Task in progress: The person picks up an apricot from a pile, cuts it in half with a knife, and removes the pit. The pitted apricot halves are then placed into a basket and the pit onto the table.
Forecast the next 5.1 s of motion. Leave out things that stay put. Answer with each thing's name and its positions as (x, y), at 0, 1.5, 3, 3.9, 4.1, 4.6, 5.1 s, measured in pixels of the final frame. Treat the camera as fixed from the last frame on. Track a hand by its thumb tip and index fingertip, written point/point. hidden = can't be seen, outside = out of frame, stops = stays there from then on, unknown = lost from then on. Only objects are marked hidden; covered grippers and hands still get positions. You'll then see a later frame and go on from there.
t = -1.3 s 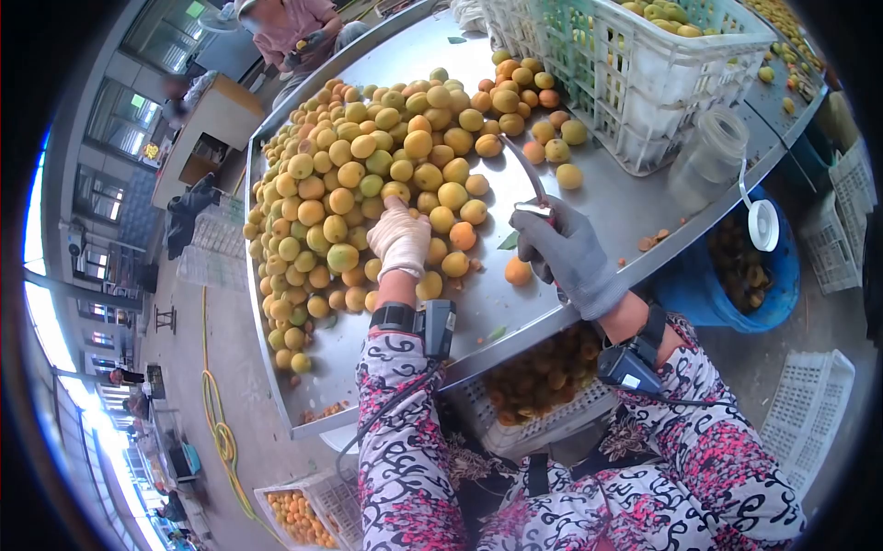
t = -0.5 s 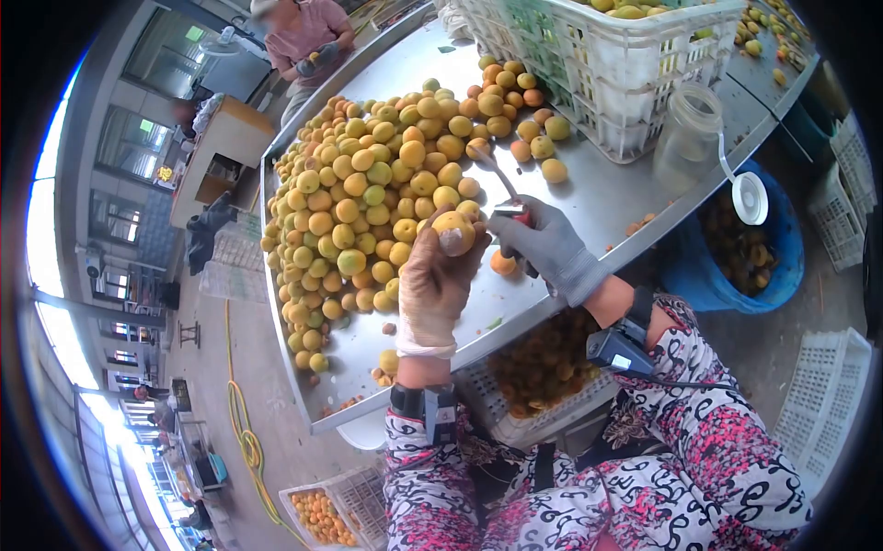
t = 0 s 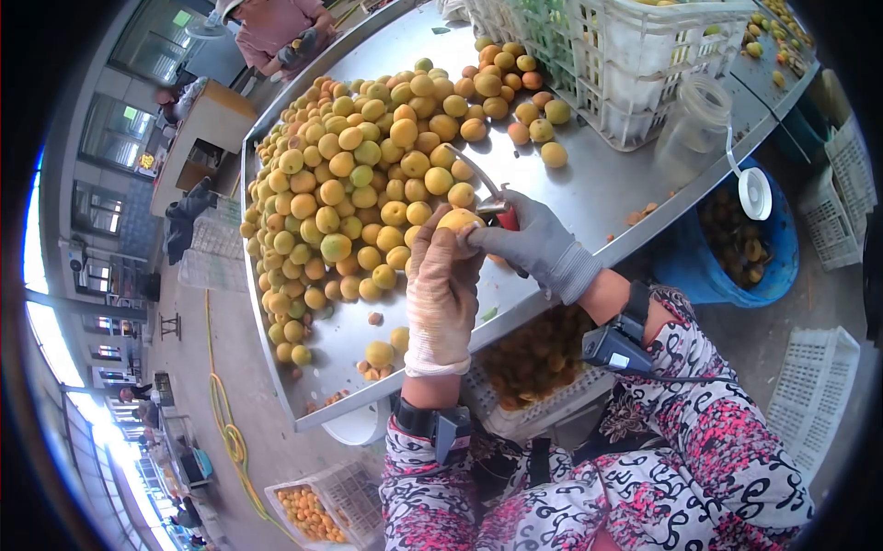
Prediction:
curved knife with red handle: (498, 197) (747, 274) (809, 290) (815, 296) stops
yellow-orange apricot: (459, 229) (743, 227) (826, 264) (831, 275) (834, 280) (824, 273) (829, 279)
left hand: (434, 233)/(446, 209) (746, 226)/(737, 212) (832, 279)/(821, 251) (840, 272)/(828, 258) (845, 287)/(830, 266) (834, 268)/(821, 267) (841, 283)/(825, 264)
right hand: (467, 234)/(475, 217) (741, 285)/(739, 273) (806, 295)/(801, 296) (814, 305)/(812, 307) (812, 305)/(810, 307) (814, 307)/(800, 300) (816, 311)/(802, 301)

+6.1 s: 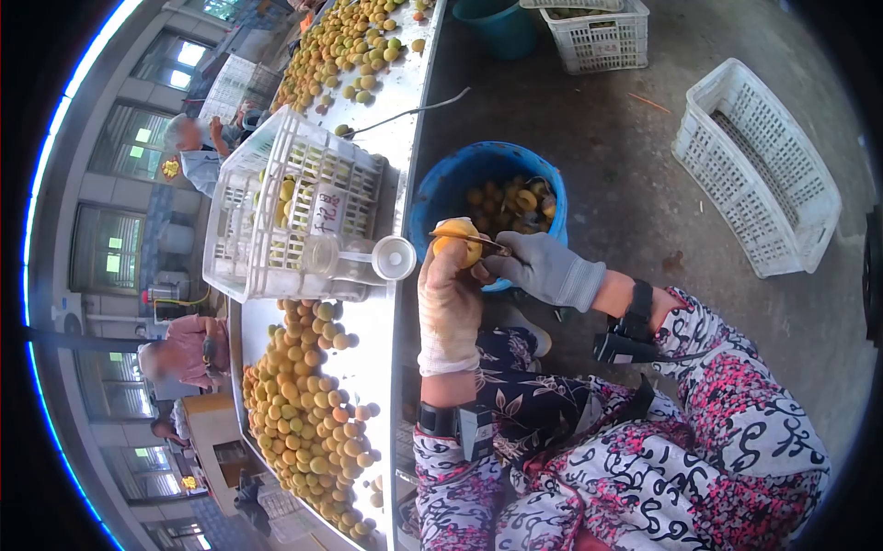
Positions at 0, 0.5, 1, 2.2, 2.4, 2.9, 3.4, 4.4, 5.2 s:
curved knife with red handle: (495, 247) (496, 249) (515, 229) (293, 467) (280, 431) (281, 431) (284, 421) (294, 423) (321, 431)
yellow-orange apricot: (457, 242) (457, 245) (457, 263) (345, 478) (351, 466) (340, 454) (351, 452) hidden (324, 459)
left hand: (449, 242)/(463, 226) (464, 255)/(456, 223) (459, 263)/(457, 235) (340, 470)/(333, 455) (331, 455)/(340, 444) (329, 446)/(333, 435) (336, 442)/(343, 436) (337, 436)/(337, 427) (308, 461)/(312, 445)
right hand: (488, 263)/(497, 256) (491, 265)/(509, 259) (512, 241)/(530, 237) (289, 482)/(294, 476) (282, 445)/(299, 451) (278, 447)/(286, 448) (281, 431)/(295, 439) (289, 432)/(297, 438) (330, 453)/(334, 440)

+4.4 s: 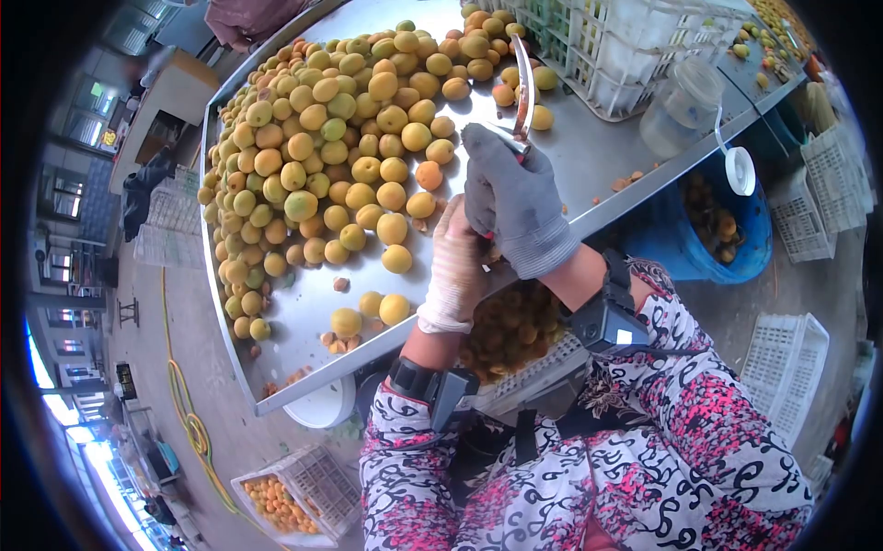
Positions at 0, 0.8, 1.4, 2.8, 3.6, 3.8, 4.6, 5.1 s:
curved knife with red handle: (520, 135) (469, 179) (471, 184) (446, 200) (432, 213) (424, 225) (436, 213) (458, 159)
yellow-orange apricot: hidden (403, 219) (375, 232) hidden hidden hidden hidden hidden
large yellow apricot: (346, 322) (346, 322) (346, 322) (334, 295) (392, 259) (393, 264) (412, 245) (399, 233)
left hand: (518, 216)/(499, 200) (375, 200)/(398, 180) (345, 214)/(366, 189) (350, 304)/(328, 276) (389, 274)/(406, 220) (392, 277)/(407, 230) (436, 246)/(424, 221) (392, 234)/(395, 198)
right hand: (473, 132)/(469, 155) (455, 225)/(455, 208) (450, 216)/(459, 210) (431, 213)/(435, 229) (427, 231)/(425, 240) (423, 239)/(419, 244) (427, 231)/(450, 232) (458, 175)/(462, 201)

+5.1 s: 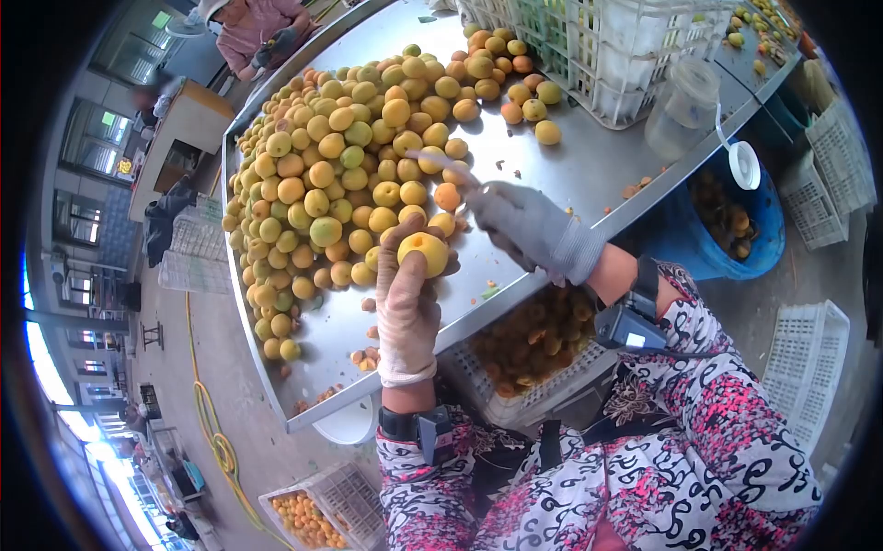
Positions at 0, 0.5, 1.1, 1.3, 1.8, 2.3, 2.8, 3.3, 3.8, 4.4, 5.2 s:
curved knife with red handle: (472, 183) (461, 260) (446, 255) (448, 249) (450, 249) (447, 252) (446, 260) (445, 266) (446, 263) (453, 218) (468, 207)
large yellow apricot: (422, 255) (404, 264) (399, 247) (398, 243) (397, 245) (390, 244) (395, 249) (396, 255) (391, 259) (443, 275) (416, 265)
left hand: (416, 256)/(416, 222) (398, 267)/(404, 225) (399, 246)/(412, 219) (389, 240)/(412, 216) (395, 242)/(403, 218) (373, 243)/(396, 217) (384, 231)/(412, 225) (390, 241)/(416, 229) (392, 247)/(406, 230) (470, 273)/(425, 228) (387, 245)/(437, 226)
right hand: (472, 198)/(478, 222) (448, 280)/(463, 277) (437, 274)/(447, 275) (439, 266)/(451, 267) (442, 267)/(449, 268) (438, 270)/(449, 264) (433, 274)/(446, 259) (434, 279)/(450, 280) (438, 280)/(455, 280) (437, 237)/(445, 241) (452, 220)/(450, 236)

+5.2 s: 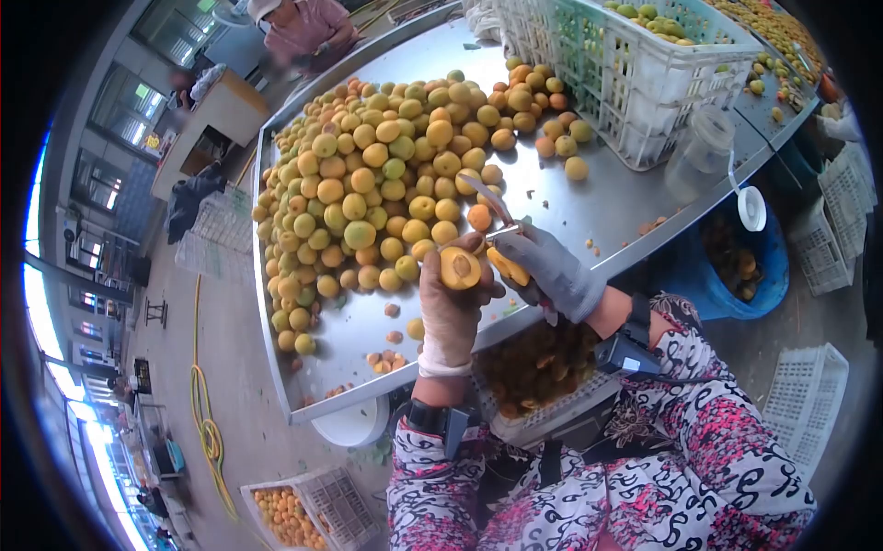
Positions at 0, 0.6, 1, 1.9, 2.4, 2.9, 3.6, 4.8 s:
curved knife with red handle: (509, 225) (497, 296) (543, 200) (567, 196) (570, 181) (508, 246) (507, 239) (488, 243)
large yellow apricot: (459, 269) (436, 271) (467, 272) (527, 291) (523, 314) (492, 284) (458, 285) hidden
small yellow-green apricot: hidden hidden hidden (417, 328) (417, 328) (417, 328) (417, 328) (457, 265)
left hand: (430, 250)/(477, 240) (406, 254)/(449, 243) (445, 253)/(478, 244) (510, 259)/(542, 269) (513, 276)/(546, 305) (471, 249)/(504, 255) (443, 263)/(474, 265) (460, 284)/(451, 238)
right hand: (496, 233)/(489, 249) (485, 308)/(487, 310) (516, 212)/(506, 230) (522, 199)/(511, 207) (554, 167)/(557, 213) (490, 252)/(495, 239) (487, 272)/(499, 255) (481, 260)/(474, 253)

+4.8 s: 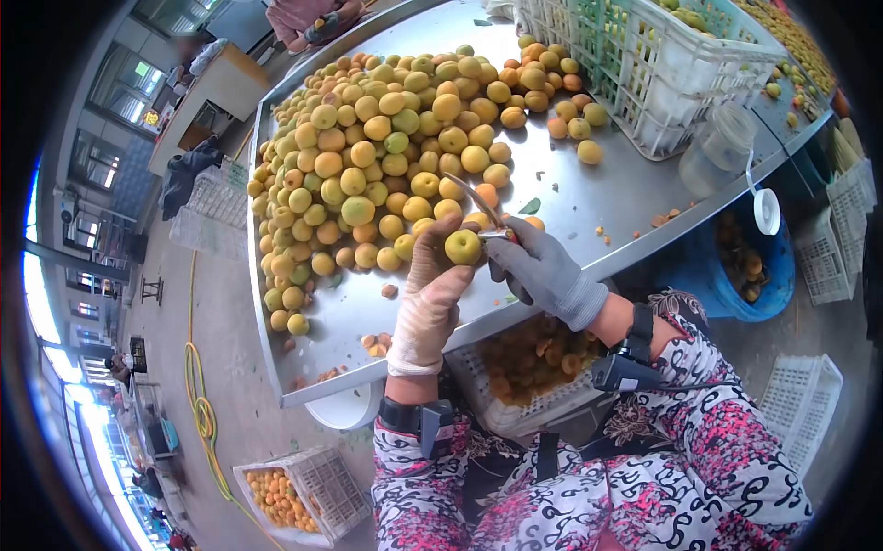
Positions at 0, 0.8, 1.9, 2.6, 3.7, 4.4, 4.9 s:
curved knife with red handle: (498, 226) (490, 239) (504, 229) (487, 260) stops
small yellow-green apricot: (464, 248) (471, 264) (437, 246) (436, 248) (444, 228) (455, 234) (456, 235)
left hand: (467, 270)/(458, 218) (481, 283)/(478, 239) (456, 252)/(435, 216) (446, 250)/(441, 222) (462, 230)/(457, 212) (445, 225)/(464, 221) (443, 226)/(462, 214)
right hand: (490, 244)/(481, 235) (486, 254)/(493, 260) (494, 237)/(503, 227) (476, 276)/(488, 269) (476, 263)/(476, 253) (474, 264)/(483, 250) (476, 267)/(475, 254)

